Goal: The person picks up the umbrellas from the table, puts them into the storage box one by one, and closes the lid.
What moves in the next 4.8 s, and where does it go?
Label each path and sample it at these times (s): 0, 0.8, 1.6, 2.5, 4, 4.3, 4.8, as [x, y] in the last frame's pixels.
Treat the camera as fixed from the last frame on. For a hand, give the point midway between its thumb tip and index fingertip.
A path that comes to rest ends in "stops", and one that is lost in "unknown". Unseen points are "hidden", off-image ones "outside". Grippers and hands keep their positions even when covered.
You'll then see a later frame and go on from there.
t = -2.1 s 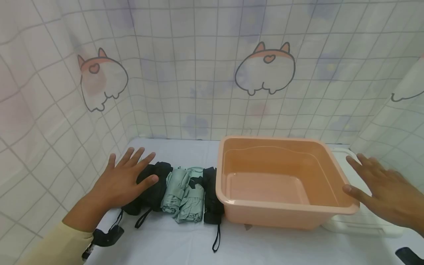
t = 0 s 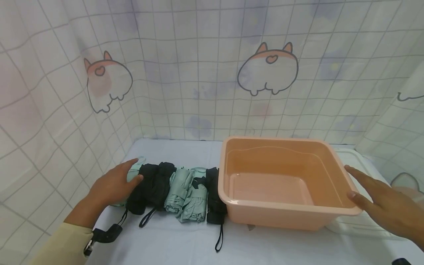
left hand: [142, 167] [134, 172] [129, 175] [128, 177] [124, 177] [126, 179] [125, 182]

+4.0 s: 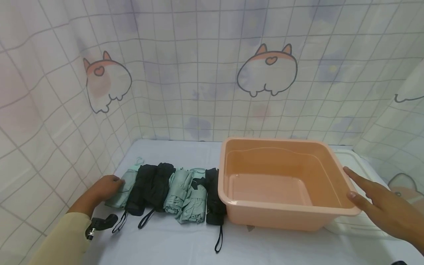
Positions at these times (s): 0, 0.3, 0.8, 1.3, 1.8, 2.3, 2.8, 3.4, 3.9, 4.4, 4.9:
mint green folded umbrella: [125, 186] [125, 186] [123, 188] [119, 184] [124, 176] [136, 173] [145, 169] [157, 166] [164, 166] [171, 165] [176, 165]
left hand: [123, 178] [124, 179] [124, 183] [119, 176] [123, 170] [136, 165] [145, 162] [156, 157] [163, 157] [169, 157] [175, 157]

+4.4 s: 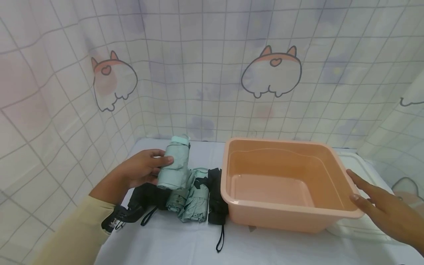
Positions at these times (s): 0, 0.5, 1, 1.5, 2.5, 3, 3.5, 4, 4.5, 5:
mint green folded umbrella: [175, 164] [180, 164] [186, 163] [192, 163] [204, 165] [210, 166] [214, 166] [219, 164] [224, 164] [225, 164]
left hand: [173, 156] [178, 156] [184, 155] [190, 155] [200, 155] [207, 156] [210, 157] [215, 155] [220, 154] [221, 155]

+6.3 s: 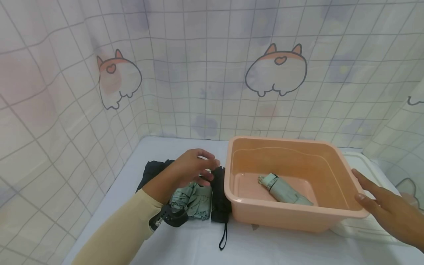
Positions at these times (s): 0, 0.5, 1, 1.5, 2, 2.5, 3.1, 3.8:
left hand: [217, 160] [198, 163] [178, 161] [162, 161] [152, 164] [146, 165] [144, 170] [146, 174]

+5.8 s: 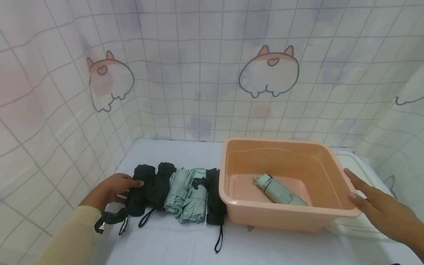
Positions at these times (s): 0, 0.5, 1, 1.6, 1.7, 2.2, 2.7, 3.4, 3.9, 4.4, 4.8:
black folded umbrella: [140, 190] [134, 184] [135, 179] [144, 175] [145, 174] [152, 171] [159, 169] [167, 167] [177, 166] [183, 166] [188, 164]
left hand: [140, 180] [134, 175] [135, 171] [144, 166] [145, 165] [151, 160] [158, 156] [165, 154] [175, 152] [180, 151] [185, 151]

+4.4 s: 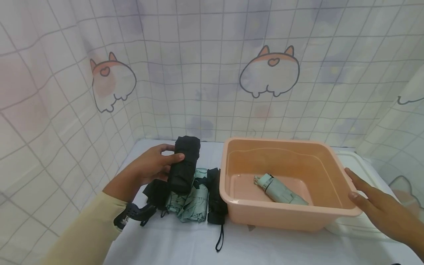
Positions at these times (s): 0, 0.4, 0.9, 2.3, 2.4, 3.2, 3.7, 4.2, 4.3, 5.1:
black folded umbrella: [184, 164] [189, 162] [198, 162] [213, 162] [215, 162] [248, 185] stops
left hand: [181, 151] [187, 151] [195, 150] [210, 150] [211, 150] [217, 152] [208, 157] [193, 161] [189, 162] [169, 163]

